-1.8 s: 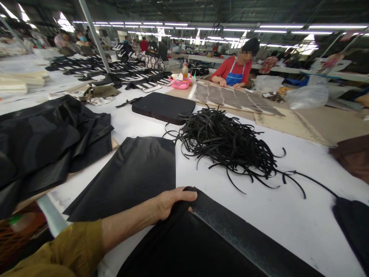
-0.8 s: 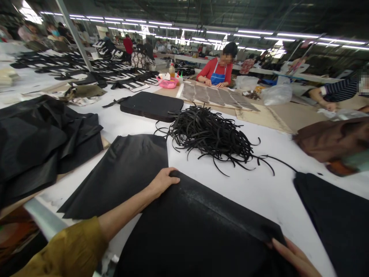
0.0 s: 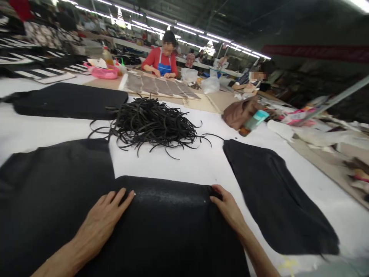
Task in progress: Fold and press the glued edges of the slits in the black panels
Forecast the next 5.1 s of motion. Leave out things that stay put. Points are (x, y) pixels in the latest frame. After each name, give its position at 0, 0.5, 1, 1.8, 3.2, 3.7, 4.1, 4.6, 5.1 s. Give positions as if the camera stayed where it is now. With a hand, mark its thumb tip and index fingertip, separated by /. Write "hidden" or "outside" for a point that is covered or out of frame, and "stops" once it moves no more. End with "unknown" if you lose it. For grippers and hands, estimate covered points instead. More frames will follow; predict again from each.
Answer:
black panel with slit: (164, 235) (166, 236) (166, 204) (164, 239) stops
thin black strip: hidden hidden hidden (174, 174) (170, 202) (170, 203) (173, 203) stops
left hand: (108, 209)/(134, 193) (110, 207)/(134, 193) (98, 196)/(116, 185) (160, 169)/(163, 171) (139, 197)/(131, 205) (139, 197)/(132, 203) (135, 197)/(132, 202) (134, 197)/(132, 202) (132, 198)/(131, 201)
right hand: (216, 197)/(211, 186) (211, 198)/(210, 200) (214, 187)/(211, 186) (187, 181)/(185, 186) (209, 204)/(210, 210) (208, 205)/(210, 210) (206, 204)/(210, 212) (207, 204)/(210, 214) (206, 203)/(210, 215)

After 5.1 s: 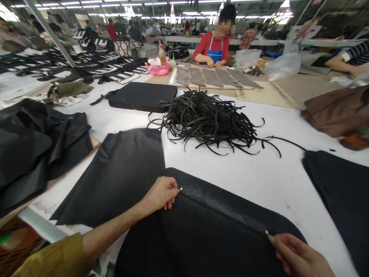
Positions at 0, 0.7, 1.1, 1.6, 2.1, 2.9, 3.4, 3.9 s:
left hand: (178, 191)/(177, 194) (177, 191)/(175, 191) (177, 203)/(185, 199) (174, 209)/(191, 200) (173, 208)/(190, 200) (173, 207)/(190, 200) (166, 202)/(183, 194) (183, 224)/(204, 209)
right hand: (269, 233)/(275, 253) (268, 234)/(275, 250) (271, 234)/(277, 250) (271, 236)/(276, 249) (274, 239)/(275, 246) (272, 239)/(277, 243) (272, 238)/(279, 247) (253, 243)/(238, 220)

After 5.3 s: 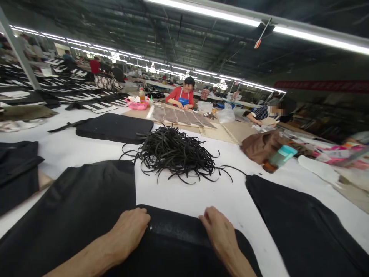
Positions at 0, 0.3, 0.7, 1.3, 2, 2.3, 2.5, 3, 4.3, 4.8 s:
black panel with slit: (176, 248) outside stops
thin black strip: hidden (182, 181) (185, 204) (195, 225) (193, 231) (193, 232) (192, 232) (191, 232) (196, 233) (191, 230)
left hand: (145, 220)/(146, 230) (167, 202)/(174, 201) (175, 197)/(177, 199) (162, 214)/(160, 218) (151, 222)/(151, 226) (150, 222)/(151, 225) (149, 223)/(150, 225) (148, 224)/(150, 224) (151, 240)/(169, 226) (144, 237)/(160, 220)
right hand: (205, 215)/(207, 221) (188, 185)/(185, 186) (198, 211)/(195, 217) (232, 239)/(235, 250) (232, 241)/(237, 257) (231, 241)/(237, 257) (230, 240)/(237, 258) (229, 240)/(237, 256) (232, 243)/(236, 251) (231, 242)/(234, 250)

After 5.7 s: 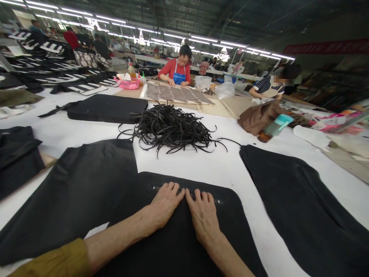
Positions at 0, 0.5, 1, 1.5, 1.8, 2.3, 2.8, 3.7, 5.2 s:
left hand: (170, 209)/(184, 191) (136, 195)/(147, 184) (182, 245)/(187, 223) (183, 242)/(191, 215) (182, 231)/(193, 215) (194, 208)/(197, 202) (207, 216)/(211, 221) (199, 208)/(197, 206) (157, 197)/(160, 202)
right hand: (197, 204)/(188, 191) (225, 207)/(216, 200) (183, 185)/(186, 185) (199, 183)/(199, 185) (204, 184)/(202, 187) (208, 183)/(204, 184) (205, 178)/(208, 177) (216, 209)/(207, 206) (175, 201)/(170, 201)

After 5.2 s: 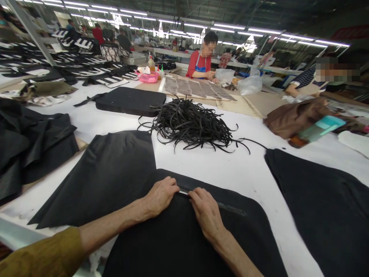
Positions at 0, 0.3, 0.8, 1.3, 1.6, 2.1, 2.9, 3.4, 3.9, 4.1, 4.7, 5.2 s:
black panel with slit: (193, 232) (195, 233) (193, 231) (193, 231) (194, 232) (194, 237) (197, 242) (197, 241) (197, 239) (197, 238) (197, 238) (191, 232)
left hand: (174, 191)/(177, 196) (176, 191)/(176, 197) (174, 197)/(177, 199) (169, 198)/(174, 198) (161, 187)/(167, 192) (176, 210)/(185, 202) (198, 214)/(207, 206) (207, 215)/(226, 210) (206, 214)/(226, 211) (205, 215)/(226, 211) (207, 217)/(226, 210) (176, 207)/(184, 199)
right hand: (193, 198)/(187, 197) (193, 198)/(189, 198) (194, 205)/(189, 201) (192, 205)/(181, 194) (192, 206)/(183, 196) (201, 208)/(196, 204) (230, 222)/(225, 217) (247, 230)/(238, 222) (256, 234)/(242, 217) (264, 234)/(247, 218) (255, 236)/(240, 216) (253, 236)/(238, 218)

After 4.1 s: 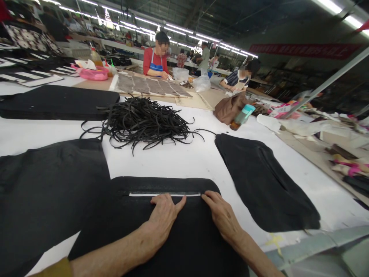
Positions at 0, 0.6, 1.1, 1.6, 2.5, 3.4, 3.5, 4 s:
black panel with slit: (160, 233) (161, 233) (154, 230) (154, 228) (154, 224) (152, 227) (153, 226) (154, 224)
left hand: (167, 207)/(185, 196) (169, 209)/(185, 196) (135, 212)/(145, 200) (113, 204)/(126, 197) (111, 205)/(126, 195) (122, 193)/(130, 196) (125, 192)/(132, 195) (128, 192)/(134, 193)
right hand: (213, 203)/(201, 196) (208, 208)/(197, 197) (207, 209)/(195, 199) (200, 203)/(196, 198) (135, 206)/(125, 197) (149, 194)/(146, 197) (146, 193)/(143, 196) (143, 193)/(140, 195)

